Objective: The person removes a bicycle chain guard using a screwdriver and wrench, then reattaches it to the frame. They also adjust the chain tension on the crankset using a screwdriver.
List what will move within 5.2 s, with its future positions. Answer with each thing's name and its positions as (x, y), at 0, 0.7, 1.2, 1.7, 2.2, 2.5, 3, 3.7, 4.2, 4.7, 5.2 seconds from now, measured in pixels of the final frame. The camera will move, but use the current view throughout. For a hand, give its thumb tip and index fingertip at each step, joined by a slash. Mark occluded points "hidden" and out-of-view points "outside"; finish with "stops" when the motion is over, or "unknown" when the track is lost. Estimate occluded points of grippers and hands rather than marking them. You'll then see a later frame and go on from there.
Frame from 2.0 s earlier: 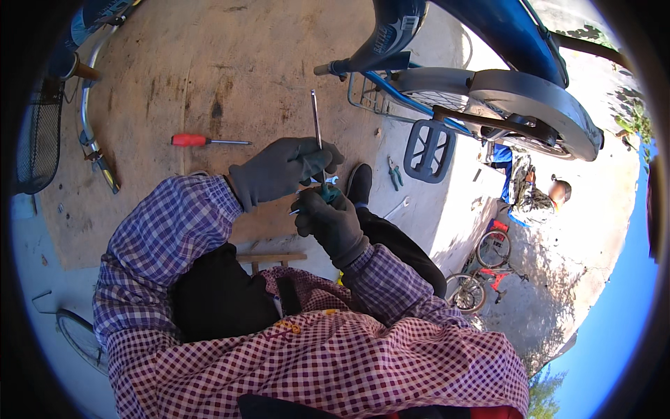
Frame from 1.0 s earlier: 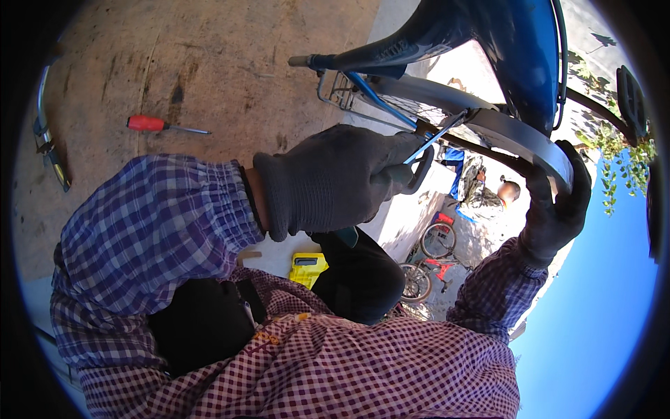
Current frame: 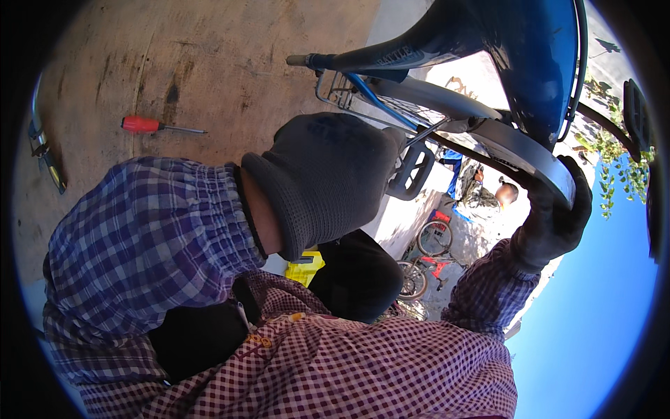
green T-handle socket wrench: (415, 139) (449, 99) (446, 88) (389, 58) (361, 26) (370, 25) (373, 37) (377, 49) (371, 47) (376, 45) (387, 50)
silver metal chain guard: (523, 155) (518, 159) (518, 157) (485, 125) (472, 83) (483, 90) (441, 78) (438, 101) (432, 94) (437, 98) (470, 107)
left hand: (365, 176)/(385, 139) (454, 130)/(447, 115) (454, 119)/(450, 111) (402, 84)/(412, 82) (381, 53)/(392, 49) (377, 52)/(392, 49) (397, 62)/(398, 61) (397, 77)/(400, 73) (398, 78)/(398, 74) (385, 71)/(394, 71) (407, 78)/(409, 77)
right hand: (535, 178)/(571, 167) (534, 183)/(573, 171) (533, 178)/(571, 166) (495, 139)/(538, 128) (493, 102)/(536, 89) (506, 112)/(547, 92) (461, 104)/(490, 71) (472, 116)/(490, 93) (453, 117)/(482, 88) (459, 116)/(490, 86) (477, 115)/(511, 91)

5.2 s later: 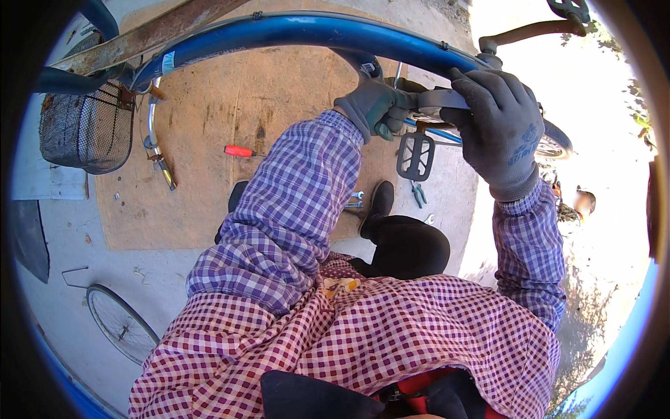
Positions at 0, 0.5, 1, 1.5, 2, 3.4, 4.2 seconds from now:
green T-handle socket wrench: (397, 80) (394, 82) (400, 76) (397, 76) (396, 75) (301, 165) (310, 172)
silver metal chain guard: (445, 102) (442, 95) (442, 98) (442, 97) (455, 98) (392, 24) (392, 24)
left hand: (414, 96)/(421, 95) (417, 95)/(416, 89) (411, 104)/(411, 111) (410, 97)/(416, 96) (407, 96)/(414, 96) (294, 180)/(294, 182) (301, 92)/(294, 109)
right hand: (447, 105)/(456, 79) (444, 98)/(451, 73) (446, 100)/(452, 77) (444, 102)/(451, 76) (477, 106)/(484, 72) (452, 147)/(462, 131) (423, 115)/(424, 108)

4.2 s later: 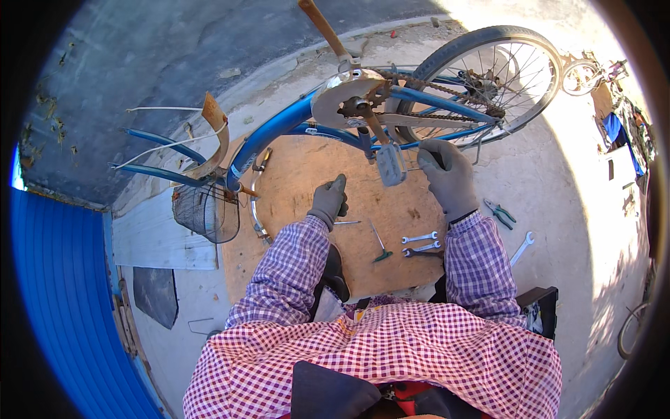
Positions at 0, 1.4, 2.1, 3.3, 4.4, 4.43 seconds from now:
silver metal chain guard: (348, 100) (365, 97) (375, 104) (359, 138) (363, 165) (363, 165)
left hand: (344, 176)/(347, 190) (366, 112)/(342, 77) (383, 113)/(362, 78) (307, 145)/(318, 146) (340, 155)/(356, 150) (338, 155)/(357, 150)
right hand: (422, 156)/(424, 148) (399, 98)/(410, 82) (401, 104)/(414, 91) (390, 142)/(395, 129) (383, 166)/(395, 145) (383, 166)/(395, 145)

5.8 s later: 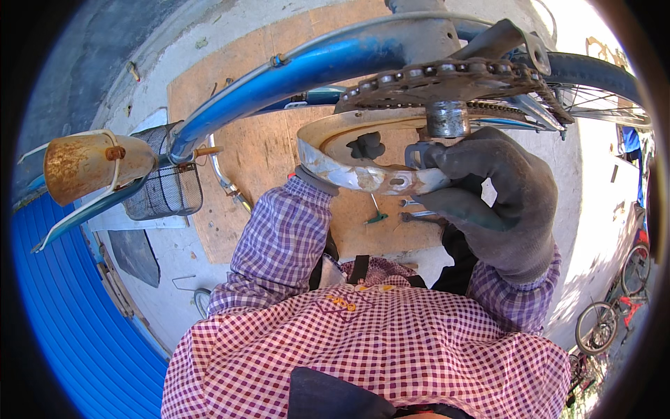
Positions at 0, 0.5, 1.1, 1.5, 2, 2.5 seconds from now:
silver metal chain guard: (366, 159) (367, 161) (369, 161) (368, 165) (375, 166) (380, 138)
left hand: (325, 123)/(358, 117) (328, 121)/(363, 114) (315, 121)/(355, 111) (324, 129)/(356, 112) (348, 123)/(357, 105) (347, 109)/(366, 111)
right hand: (425, 203)/(453, 172) (428, 201)/(455, 168) (431, 204)/(459, 164) (430, 214)/(457, 168) (438, 210)/(464, 168) (432, 169)/(460, 134)

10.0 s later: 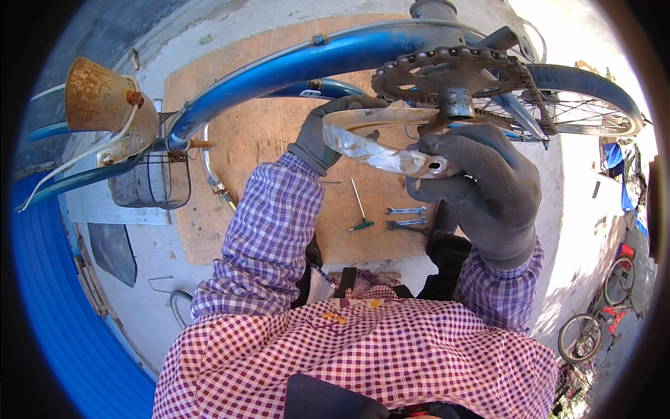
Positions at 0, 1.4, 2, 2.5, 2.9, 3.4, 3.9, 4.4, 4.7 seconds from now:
silver metal chain guard: (381, 145) (379, 181) (379, 181) (371, 163) stops
left hand: (366, 120)/(377, 106) (371, 159)/(366, 124) (380, 161)/(372, 123) unknown
right hand: (424, 192)/(433, 147) (425, 229)/(440, 167) (423, 232)/(438, 167) (422, 224)/(433, 161) (421, 227)/(432, 163) (419, 226)/(432, 166) (423, 227)/(432, 162) (418, 231)/(429, 167) (417, 230)/(429, 166)

